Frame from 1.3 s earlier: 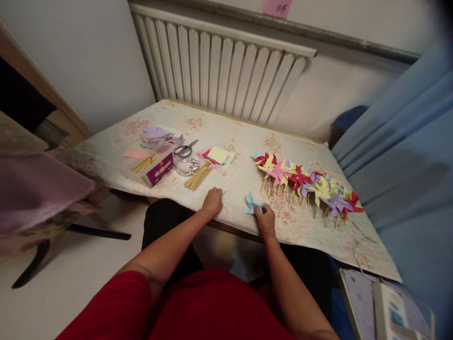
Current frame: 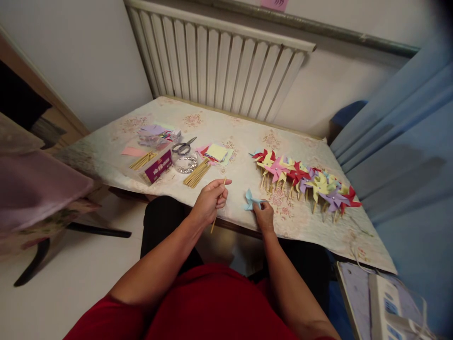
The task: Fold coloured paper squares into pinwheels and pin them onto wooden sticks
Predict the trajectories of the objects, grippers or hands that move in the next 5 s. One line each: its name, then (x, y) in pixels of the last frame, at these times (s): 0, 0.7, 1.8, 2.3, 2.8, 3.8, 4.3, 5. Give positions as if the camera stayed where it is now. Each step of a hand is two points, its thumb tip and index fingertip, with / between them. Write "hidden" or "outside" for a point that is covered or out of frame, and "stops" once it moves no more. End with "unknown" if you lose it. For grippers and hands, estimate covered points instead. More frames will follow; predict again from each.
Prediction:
wooden stick: (219, 204) (218, 207) (218, 209) (220, 212) stops
left hand: (228, 186)/(230, 183) (228, 183)/(230, 185) (229, 187)/(231, 187) (231, 189)/(235, 186) (230, 189)/(232, 190) stops

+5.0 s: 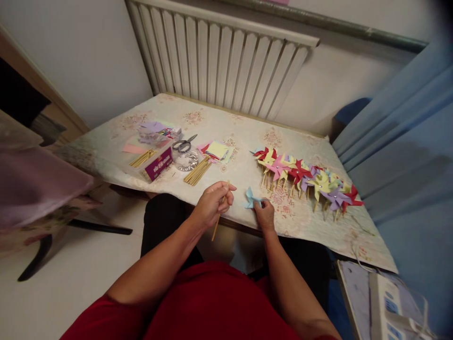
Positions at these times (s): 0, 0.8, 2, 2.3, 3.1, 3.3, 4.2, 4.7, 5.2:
light blue paper pinwheel: (251, 198) (253, 198) (231, 203) (231, 203) (232, 203) (233, 203) (237, 206) (236, 204) (233, 199)
wooden stick: (220, 212) (222, 208) (223, 216) (223, 217) hidden hidden hidden hidden (219, 227)
left hand: (232, 188)/(235, 190) (234, 190)/(231, 189) (233, 200)/(228, 197) (234, 200)/(228, 196) (234, 202)/(229, 198) (235, 202)/(228, 198) (236, 204)/(231, 205) stops
right hand: (256, 202)/(256, 205) (255, 197)/(257, 193) (234, 200)/(233, 202) (235, 199)/(234, 202) (236, 199)/(234, 202) (236, 199)/(233, 201) (236, 204)/(238, 207) (236, 202)/(239, 203) (237, 199)/(238, 196)

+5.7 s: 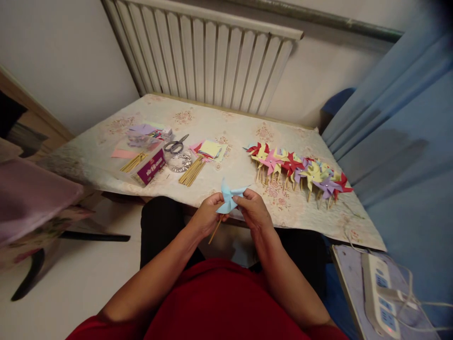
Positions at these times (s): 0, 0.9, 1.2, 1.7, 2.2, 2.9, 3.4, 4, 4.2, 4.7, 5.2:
light blue paper pinwheel: (229, 197) (231, 199) (240, 196) (236, 178) (237, 176) (233, 177) (229, 179) (227, 179) (227, 179) (227, 179) (230, 176)
wooden stick: (216, 228) (216, 227) (222, 222) (227, 205) (227, 206) (230, 206) (229, 207) (227, 208) (227, 208) (228, 208) (232, 202)
left hand: (233, 202)/(228, 205) (233, 207)/(229, 208) (233, 213)/(230, 214) (232, 207)/(226, 210) (232, 204)/(226, 207) (222, 187)/(219, 191) (227, 191)/(221, 194) (229, 195)/(223, 198) (229, 195)/(223, 198) (230, 196)/(225, 198) (234, 189)/(229, 194)
right hand: (233, 198)/(232, 193) (235, 197)/(235, 195) (243, 193)/(248, 195) (255, 184)/(253, 187) (229, 202)/(228, 202) (228, 202)/(229, 206) (226, 204)/(228, 207) (225, 205)/(226, 207) (225, 206)/(226, 207) (226, 205)/(226, 207) (231, 208)/(232, 208)

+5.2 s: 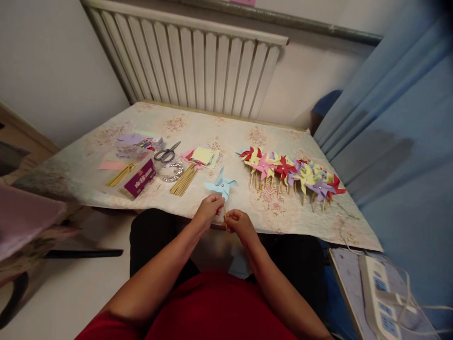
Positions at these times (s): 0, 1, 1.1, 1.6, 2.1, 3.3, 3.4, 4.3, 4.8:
light blue paper pinwheel: (222, 185) (249, 177) (250, 177) (260, 179) (284, 178) (299, 172) (299, 173) (302, 172) (302, 175)
wooden stick: (225, 212) (249, 197) (250, 197) (261, 198) (283, 196) (296, 190) (295, 189) (299, 189) hidden
left hand: (226, 199)/(222, 204) (214, 194)/(213, 198) stops
right hand: (224, 219)/(225, 218) (250, 205)/(248, 205) (252, 205)/(250, 205) (262, 206)/(259, 207) (282, 203)/(279, 204) (292, 197)/(288, 196) (293, 197)/(288, 196) (296, 195)/(291, 195) (296, 199)/(293, 196)

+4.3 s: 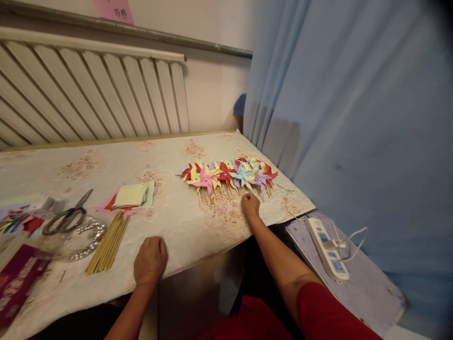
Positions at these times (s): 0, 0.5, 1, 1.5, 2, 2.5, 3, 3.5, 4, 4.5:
left hand: (162, 240)/(162, 244) (162, 240)/(162, 244) (162, 240)/(161, 244) (162, 240)/(162, 245) (160, 245)/(164, 247) (160, 245)/(164, 248) (154, 237)/(157, 240) (153, 232)/(156, 235) (150, 231)/(154, 234) (149, 231)/(154, 233)
right hand: (246, 197)/(243, 198) (248, 200)/(245, 199) (250, 199)/(247, 199) (252, 200)/(251, 198) (223, 217)/(221, 219) (210, 225)/(210, 227) (210, 226)/(210, 228) (209, 227)/(210, 227) (209, 226)/(210, 227) (192, 216)/(193, 218)

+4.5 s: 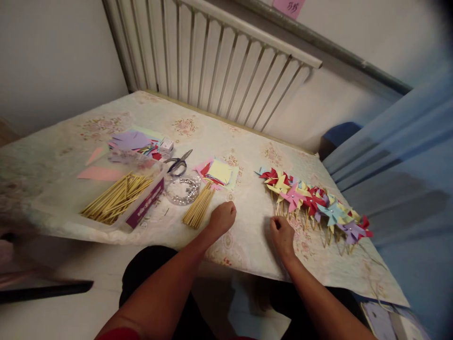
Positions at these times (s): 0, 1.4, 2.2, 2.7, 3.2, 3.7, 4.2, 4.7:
yellow paper square: (220, 171) (218, 168) (243, 161) (241, 192) (239, 203) (241, 205) stops
left hand: (231, 210)/(233, 214) (232, 210)/(235, 213) (234, 205)/(234, 208) (233, 192)/(239, 190) (241, 203)/(243, 197) stops
right hand: (274, 220)/(270, 222) (220, 174)/(218, 177) (251, 162)/(249, 163) (251, 192)/(252, 194) (244, 200)/(245, 200) (241, 203)/(242, 201) (242, 202)/(242, 201) (244, 200)/(243, 202)

